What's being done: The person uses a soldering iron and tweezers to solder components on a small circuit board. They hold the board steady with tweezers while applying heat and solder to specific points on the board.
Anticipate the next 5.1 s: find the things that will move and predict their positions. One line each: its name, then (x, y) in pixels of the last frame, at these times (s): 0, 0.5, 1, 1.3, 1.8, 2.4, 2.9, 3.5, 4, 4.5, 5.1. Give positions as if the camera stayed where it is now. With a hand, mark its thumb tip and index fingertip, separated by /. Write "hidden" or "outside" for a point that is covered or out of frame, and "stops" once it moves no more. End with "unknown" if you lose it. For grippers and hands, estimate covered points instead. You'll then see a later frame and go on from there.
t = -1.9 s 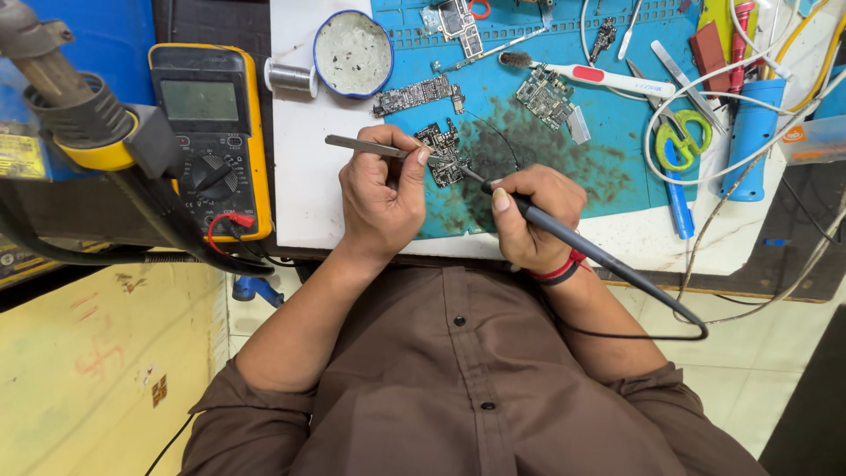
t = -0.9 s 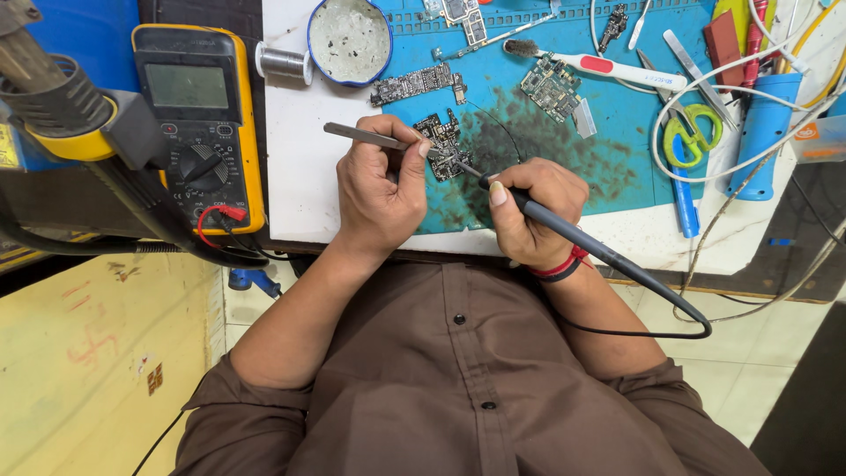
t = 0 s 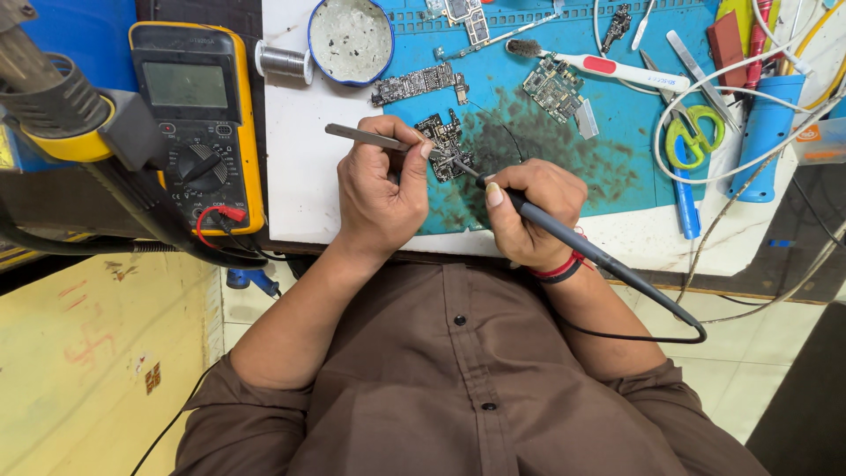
grey soldering iron: (551, 226) (553, 227) (553, 227) (553, 227) (550, 228) (552, 228) (553, 228) (490, 212) (530, 217) (561, 219) (551, 219)
right hand: (492, 181)/(498, 185) (492, 184)/(498, 186) (492, 182)/(499, 186) (492, 181)/(499, 184) (491, 181)/(498, 185) (493, 181)/(502, 187) (496, 181)/(503, 186) (452, 178)/(467, 136) (488, 165)/(512, 125) (501, 175)/(505, 177) (492, 173)/(499, 175)

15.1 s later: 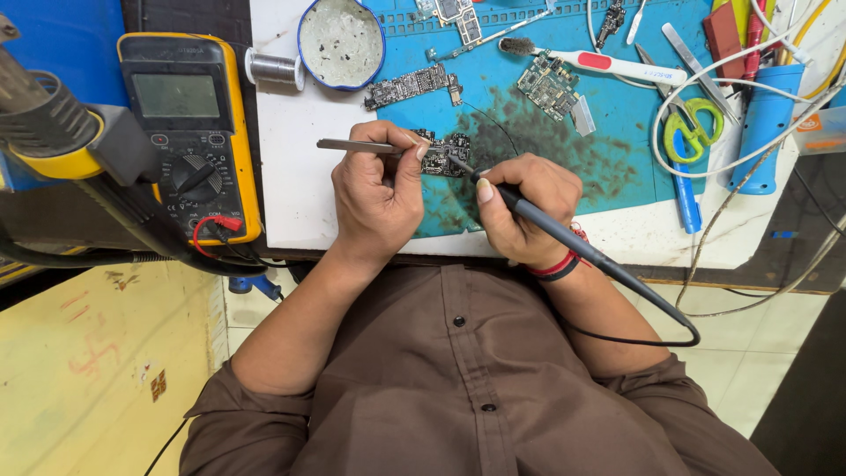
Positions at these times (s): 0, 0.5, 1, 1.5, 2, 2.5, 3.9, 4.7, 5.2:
grey soldering iron: (546, 222) (545, 222) (511, 215) (483, 190) (526, 182) (565, 171) (571, 233) (566, 234) (534, 210)
metal tweezers: (375, 148) (376, 148) (370, 134) (354, 126) (364, 133) (345, 156) (381, 164) stops
small black circuit board: (444, 153) (444, 153) (441, 147) (444, 132) (443, 139) (443, 139) (444, 151) stops
left hand: (423, 144)/(403, 139) (421, 144)/(403, 138) (414, 130)/(397, 125) (401, 113)/(380, 107) (405, 130)/(388, 124) (388, 153)/(372, 143) (420, 155)/(408, 152) stops
right hand: (484, 179)/(492, 183) (482, 179)/(492, 182) (467, 164)/(478, 131) (447, 160)/(467, 112) (499, 139)/(524, 99) (527, 144)/(532, 99) (491, 190)/(500, 184) (490, 191)/(498, 187) (482, 176)/(484, 156)

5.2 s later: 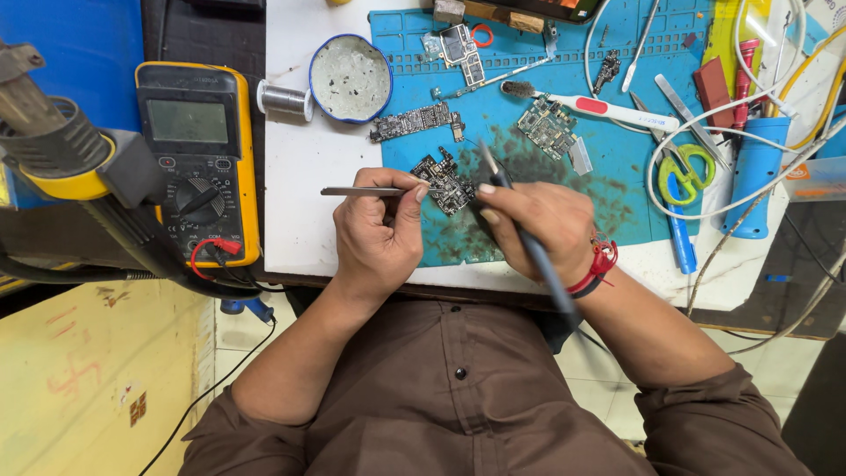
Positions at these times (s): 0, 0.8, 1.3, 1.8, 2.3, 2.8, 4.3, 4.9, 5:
grey soldering iron: (531, 243) (541, 225) (570, 265) stops
right hand: (481, 208)/(483, 190) (495, 192)/(510, 164) (493, 223)/(502, 215) stops

